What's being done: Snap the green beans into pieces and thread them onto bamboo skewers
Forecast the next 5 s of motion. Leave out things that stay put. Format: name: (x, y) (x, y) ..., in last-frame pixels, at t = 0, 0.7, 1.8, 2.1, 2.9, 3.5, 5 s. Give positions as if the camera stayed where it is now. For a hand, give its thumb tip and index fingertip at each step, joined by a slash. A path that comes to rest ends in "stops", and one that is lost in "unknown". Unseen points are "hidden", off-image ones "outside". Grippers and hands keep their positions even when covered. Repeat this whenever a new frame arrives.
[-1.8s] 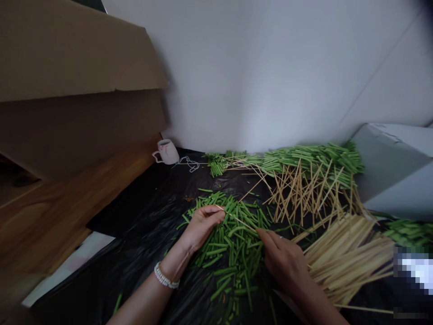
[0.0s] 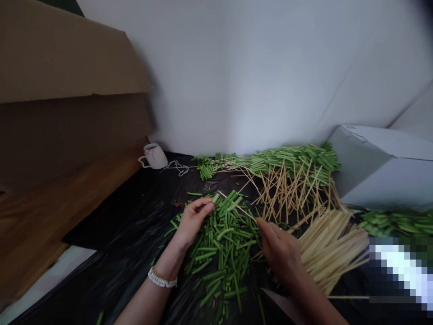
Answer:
bamboo skewer: (239, 208) (231, 218) (231, 220) (231, 220) (235, 222) (239, 212) (232, 221)
green bean piece: (215, 199) (205, 202) (210, 201) (212, 203) (222, 211) (233, 207) (224, 216)
left hand: (216, 206)/(216, 203) (206, 204)/(209, 200) (208, 206)/(207, 207) (211, 209)/(209, 209) (214, 212)/(216, 215) (205, 245)/(195, 242) (206, 209)/(205, 206)
right hand: (267, 232)/(256, 221) (262, 239)/(248, 227) (262, 242)/(247, 230) (262, 241)/(248, 231) (261, 238)/(249, 230) (266, 234)/(255, 224) (263, 241)/(248, 230)

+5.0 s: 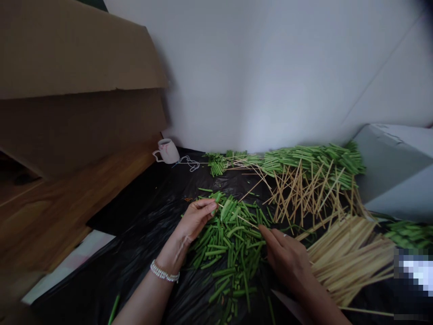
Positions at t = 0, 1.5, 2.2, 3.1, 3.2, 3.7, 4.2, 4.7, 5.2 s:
bamboo skewer: (242, 218) (248, 214) (245, 217) (242, 220) (242, 220) (243, 220) (235, 206) (269, 181) hidden
green bean piece: (234, 213) (240, 208) (238, 210) (235, 215) (235, 214) (235, 214) (212, 194) hidden hidden
left hand: (218, 205)/(216, 202) (214, 231)/(206, 230) (214, 202)/(216, 198) (217, 207)/(219, 204) (219, 209)/(221, 206) (220, 207)/(222, 205) (204, 194)/(203, 195) (206, 199)/(212, 191) (205, 194)/(210, 194)
right hand: (274, 241)/(259, 228) (275, 236)/(263, 226) (273, 238)/(261, 227) (272, 241)/(258, 230) (273, 241)/(258, 231) (273, 240)/(259, 230) (279, 236)/(265, 220) (293, 216)/(285, 215) (305, 208)/(299, 207)

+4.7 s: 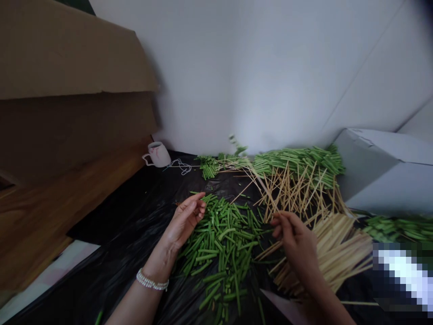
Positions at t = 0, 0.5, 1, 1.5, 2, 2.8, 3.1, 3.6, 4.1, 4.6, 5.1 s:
bamboo skewer: hidden hidden hidden (273, 248) (254, 255) (236, 243) (241, 234) (243, 229) stops
green bean piece: hidden hidden hidden hidden hidden hidden hidden (216, 210) (221, 213) stops
left hand: (197, 202)/(203, 195) (197, 198)/(202, 197) (200, 200)/(205, 198) (211, 207)/(215, 206) (212, 208)/(216, 208) (213, 238)/(218, 239) (211, 243)/(219, 238) (216, 215)/(216, 209) (220, 215)/(223, 214) (222, 219)/(222, 215) (221, 218)/(222, 213)
right hand: (281, 216)/(274, 216) (292, 208)/(287, 207) (289, 211)/(288, 200) (284, 242)/(281, 252) (269, 253)/(253, 241) (261, 257)/(244, 239) (266, 247)/(252, 229) (268, 245)/(252, 227) (266, 243)/(249, 226) stops

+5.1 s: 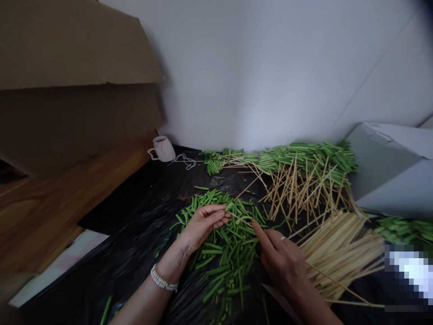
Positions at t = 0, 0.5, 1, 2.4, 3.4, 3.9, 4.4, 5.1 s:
bamboo skewer: (248, 224) (246, 224) (247, 228) (261, 214) (252, 221) stops
green bean piece: hidden hidden hidden hidden (222, 206) (215, 197) hidden hidden
left hand: (225, 213)/(226, 208) (227, 215)/(225, 211) (229, 217)/(227, 214) (241, 233)/(252, 229) (228, 213)/(221, 214) (218, 205)/(218, 199) (225, 218)/(226, 207) (225, 217)/(227, 217)
right hand: (269, 240)/(253, 222) (266, 243)/(252, 225) (266, 244)/(251, 229) (275, 230)/(267, 217) (267, 235)/(258, 224) stops

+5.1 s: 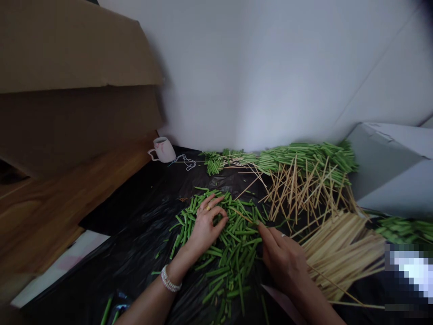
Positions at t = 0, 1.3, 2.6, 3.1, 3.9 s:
bamboo skewer: (252, 221) (249, 221) (247, 227) (248, 230) (249, 224)
green bean piece: hidden (225, 201) (230, 215) (243, 229) hidden
left hand: (225, 218)/(227, 218) (224, 209)/(225, 206) (230, 217)/(231, 213) (243, 230)/(243, 232) (195, 204)/(194, 205)
right hand: (268, 237)/(257, 224) (268, 238)/(256, 225) (266, 243)/(252, 229) (264, 245)/(250, 233) (265, 246)/(255, 230)

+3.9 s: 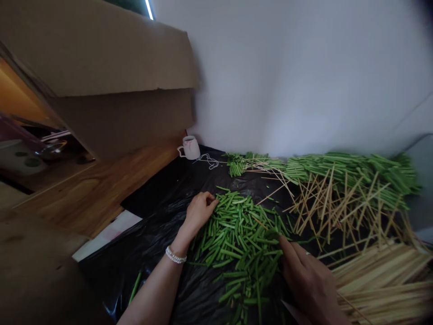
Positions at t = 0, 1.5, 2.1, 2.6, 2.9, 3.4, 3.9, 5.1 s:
green bean piece: hidden (253, 213) (253, 211) (252, 215) (256, 221) (263, 227) hidden hidden
left hand: (216, 201)/(215, 202) (248, 215)/(250, 210) (249, 216)/(249, 209) (251, 220)/(249, 214) (254, 225)/(252, 219) (262, 235)/(260, 229) (221, 192)/(221, 195) (223, 207)/(222, 207)

